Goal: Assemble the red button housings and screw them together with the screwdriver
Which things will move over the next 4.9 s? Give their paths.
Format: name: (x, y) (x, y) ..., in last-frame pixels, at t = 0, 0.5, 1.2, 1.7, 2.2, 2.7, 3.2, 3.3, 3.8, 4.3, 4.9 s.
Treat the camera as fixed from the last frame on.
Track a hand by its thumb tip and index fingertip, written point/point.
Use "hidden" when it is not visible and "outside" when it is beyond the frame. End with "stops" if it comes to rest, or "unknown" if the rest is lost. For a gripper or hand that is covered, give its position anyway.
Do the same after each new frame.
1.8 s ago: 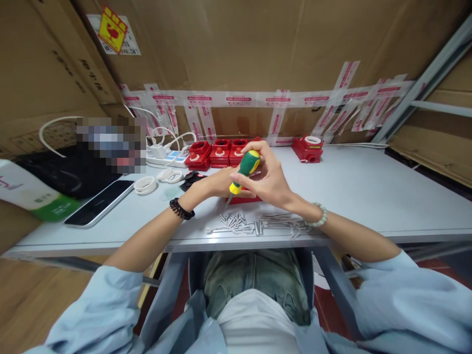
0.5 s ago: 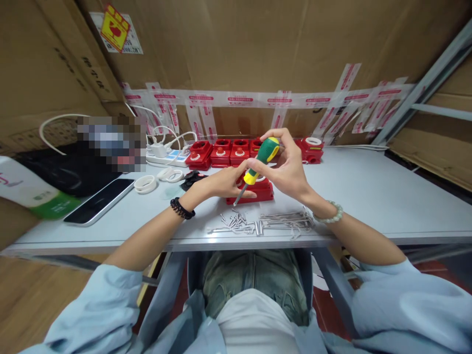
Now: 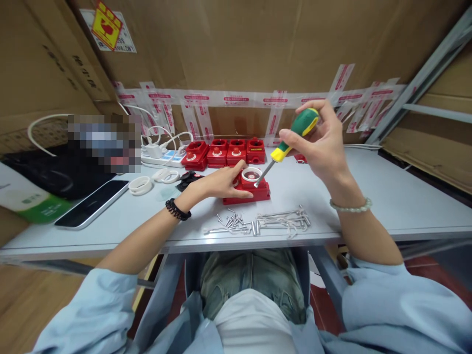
green and yellow screwdriver: (290, 141) (293, 150) (293, 150) (293, 148) (279, 145) stops
small silver screw: (256, 185) (266, 185) (266, 185) (267, 186) (266, 186) hidden hidden hidden hidden hidden hidden
right hand: (280, 136)/(296, 116) (281, 144)/(299, 128) (282, 145)/(300, 131) (281, 146)/(298, 130) (265, 148)/(269, 120) (267, 146)/(266, 118) (266, 148)/(269, 119) (263, 149)/(271, 120) (264, 145)/(270, 122) (263, 148)/(271, 123) (267, 148)/(269, 117)

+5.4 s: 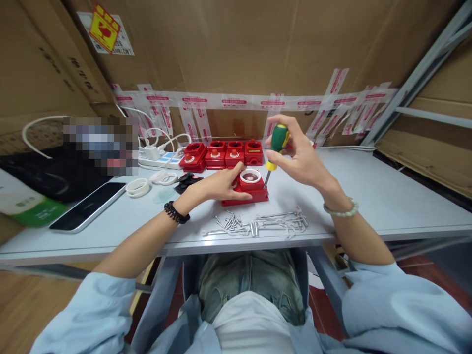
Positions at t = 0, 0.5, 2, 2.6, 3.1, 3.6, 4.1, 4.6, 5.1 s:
green and yellow screwdriver: (276, 149) (276, 151) (278, 150) (278, 152) (275, 151) (283, 141) (236, 173) (251, 161) (261, 151)
red button housing with white ring: (246, 189) (247, 189) (246, 188) (245, 188) (243, 189) (245, 187) (248, 187) (253, 184) (254, 184)
small silver screw: hidden hidden hidden hidden hidden hidden hidden (231, 198) (237, 185)
left hand: (253, 199)/(244, 176) (253, 198)/(244, 176) (253, 199)/(244, 178) (242, 200)/(241, 175) (229, 203)/(233, 178) (233, 200)/(234, 180) (239, 192)/(239, 182) (243, 195)/(242, 177) (243, 196)/(242, 173)
right hand: (265, 152)/(266, 124) (267, 156)/(265, 123) (268, 160)/(267, 126) (266, 151)/(273, 132) (270, 159)/(272, 130) (268, 151)/(281, 122) (229, 184)/(232, 156) (241, 166)/(253, 136) (254, 152)/(268, 125)

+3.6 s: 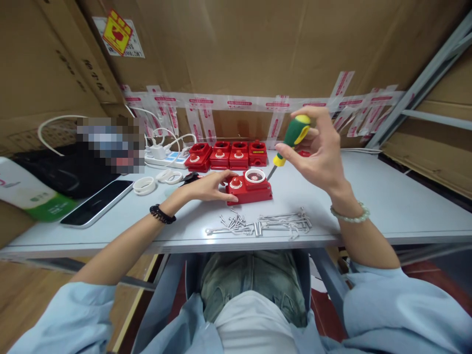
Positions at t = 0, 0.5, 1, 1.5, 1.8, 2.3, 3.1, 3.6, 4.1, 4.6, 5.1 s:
green and yellow screwdriver: (289, 143) (242, 174) (257, 161) (267, 152) (265, 154) (263, 156) (266, 154) (262, 155) (246, 155) stops
red button housing with white ring: (249, 188) (252, 187) stops
small silver screw: hidden hidden (236, 198) (242, 185) (241, 186) (241, 188) (243, 187) (241, 187) hidden hidden hidden
left hand: (237, 200)/(239, 180) (243, 192)/(243, 182) (247, 196)/(246, 177) (247, 197)/(247, 174) (248, 196)/(247, 174) (248, 196)/(248, 175) (248, 197)/(247, 175) (248, 197)/(247, 176) (248, 196)/(243, 183) stops
right hand: (274, 152)/(287, 124) (235, 184)/(238, 156) (248, 166)/(259, 137) (260, 153)/(274, 127) (257, 156)/(270, 130) (254, 156)/(268, 133) (257, 149)/(270, 134) (250, 153)/(261, 132) (234, 155)/(231, 130) (233, 155)/(234, 125) (231, 155)/(235, 126)

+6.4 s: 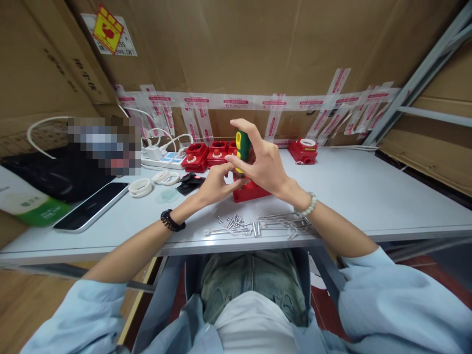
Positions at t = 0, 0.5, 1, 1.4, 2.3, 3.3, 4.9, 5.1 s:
green and yellow screwdriver: (242, 156) (244, 155) (242, 155) (241, 156) (242, 154) (234, 175) (247, 165) (263, 145)
small silver screw: hidden hidden hidden hidden hidden hidden (229, 208) (231, 185)
left hand: (247, 180)/(242, 177) (248, 180)/(240, 179) (247, 182)/(243, 180) (248, 181)/(237, 185) (246, 196)/(244, 170) (243, 192)/(238, 181) (246, 196)/(243, 179) (248, 198)/(245, 180)
right hand: (231, 156)/(231, 123) (231, 156)/(234, 127) (232, 156)/(232, 131) (239, 157)/(226, 130) (233, 157)/(236, 131) (222, 170)/(239, 155) (234, 152)/(254, 142) (252, 131)/(270, 124)

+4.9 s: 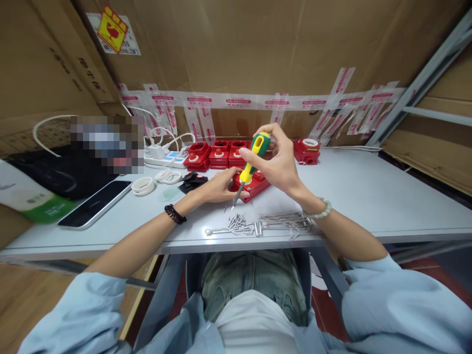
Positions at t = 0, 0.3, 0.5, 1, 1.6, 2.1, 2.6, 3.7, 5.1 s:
green and yellow screwdriver: (251, 164) (266, 145) (267, 144) (264, 144) (261, 147) (253, 146) (248, 145) (242, 145) (244, 147)
small silver screw: (232, 207) (234, 184) (242, 179) (241, 179) (242, 181) hidden hidden hidden hidden
left hand: (248, 195)/(245, 179) (250, 197)/(247, 180) (251, 197)/(246, 184) (250, 196)/(246, 184) (249, 188)/(242, 181) (241, 183)/(239, 182) (241, 183)/(240, 182) (243, 173)/(242, 175) (249, 172)/(245, 175)
right hand: (238, 151)/(257, 142) (257, 130)/(274, 124) (255, 133)/(273, 125) (251, 135)/(269, 126) (250, 138)/(262, 129) (238, 140)/(247, 126) (243, 142)/(240, 112) (235, 147)/(235, 116) (236, 149)/(235, 119)

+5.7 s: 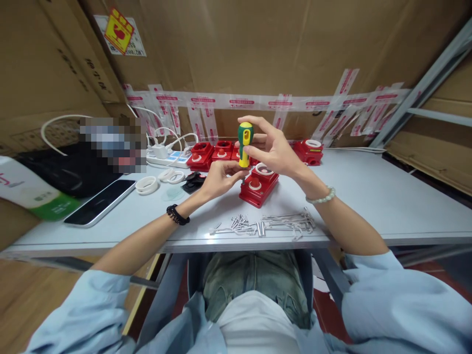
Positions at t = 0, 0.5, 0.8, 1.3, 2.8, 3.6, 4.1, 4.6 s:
green and yellow screwdriver: (245, 148) (246, 149) (245, 150) (243, 150) (322, 189) (331, 162) (312, 172) (320, 153)
red button housing with white ring: (259, 185) (259, 186) (258, 185) (259, 186) (247, 186) stops
thin white string: hidden hidden hidden hidden (295, 207) (281, 154) (281, 176) (277, 160)
left hand: (249, 173)/(248, 175) (260, 195)/(253, 177) (262, 195)/(255, 177) (262, 196)/(255, 175) (285, 201)/(283, 203) (267, 165)/(260, 170) (257, 168)/(260, 166) (276, 192)/(272, 197)
right hand: (243, 150)/(237, 122) (238, 150)/(239, 117) (241, 151)/(238, 126) (233, 153)/(237, 129) (307, 195)/(308, 193) (321, 169)/(327, 172) (309, 179)/(312, 181) (312, 162)/(318, 165)

